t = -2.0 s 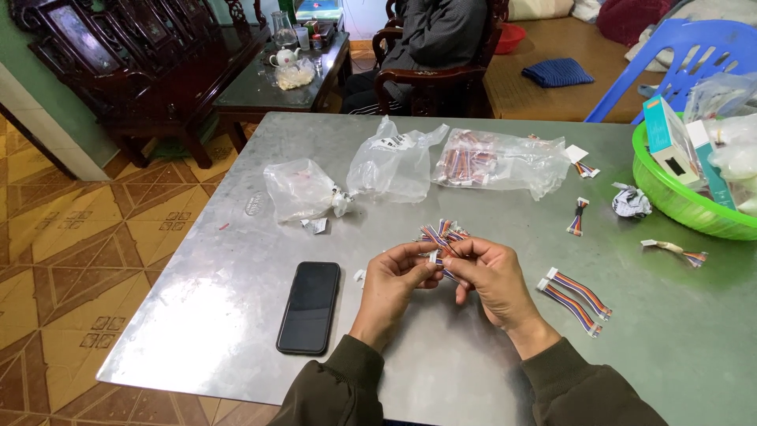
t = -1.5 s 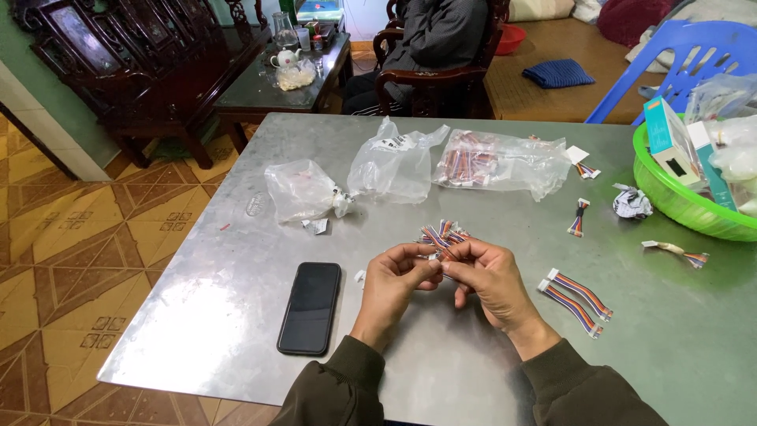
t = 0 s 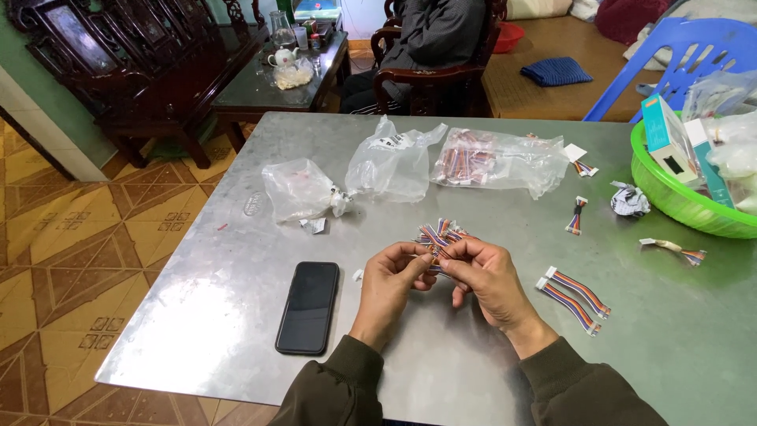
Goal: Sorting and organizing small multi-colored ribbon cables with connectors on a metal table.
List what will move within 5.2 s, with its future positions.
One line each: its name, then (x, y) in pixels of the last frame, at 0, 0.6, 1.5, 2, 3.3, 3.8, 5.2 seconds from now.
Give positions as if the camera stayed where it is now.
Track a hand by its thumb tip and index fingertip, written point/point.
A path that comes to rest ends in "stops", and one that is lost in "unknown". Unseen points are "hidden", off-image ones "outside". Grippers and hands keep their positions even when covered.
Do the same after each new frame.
right hand: (438, 263)/(438, 261) (446, 260)/(448, 261) (450, 263)/(453, 264) (449, 263)/(453, 265) (448, 263)/(452, 265) (447, 261)/(450, 263) (443, 261)/(445, 262)

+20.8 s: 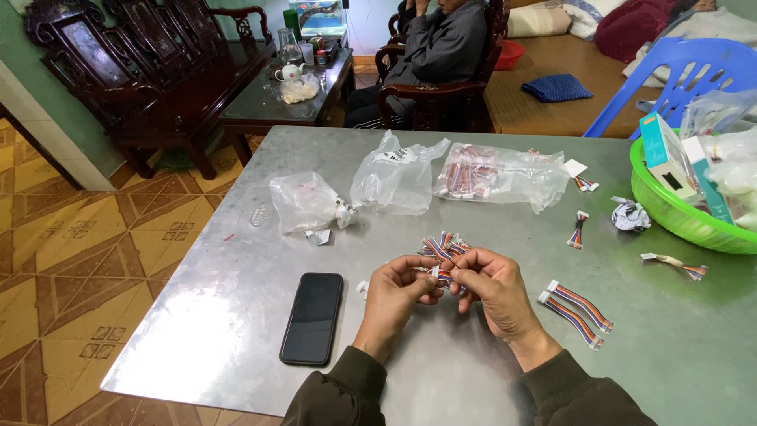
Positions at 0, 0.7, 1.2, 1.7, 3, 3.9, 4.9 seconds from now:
right hand: (452, 273)/(455, 276) (448, 270)/(450, 275) (446, 270)/(448, 274) (447, 272)/(447, 275) (445, 273)/(447, 276) (444, 276)/(445, 278) (440, 282)/(439, 276)

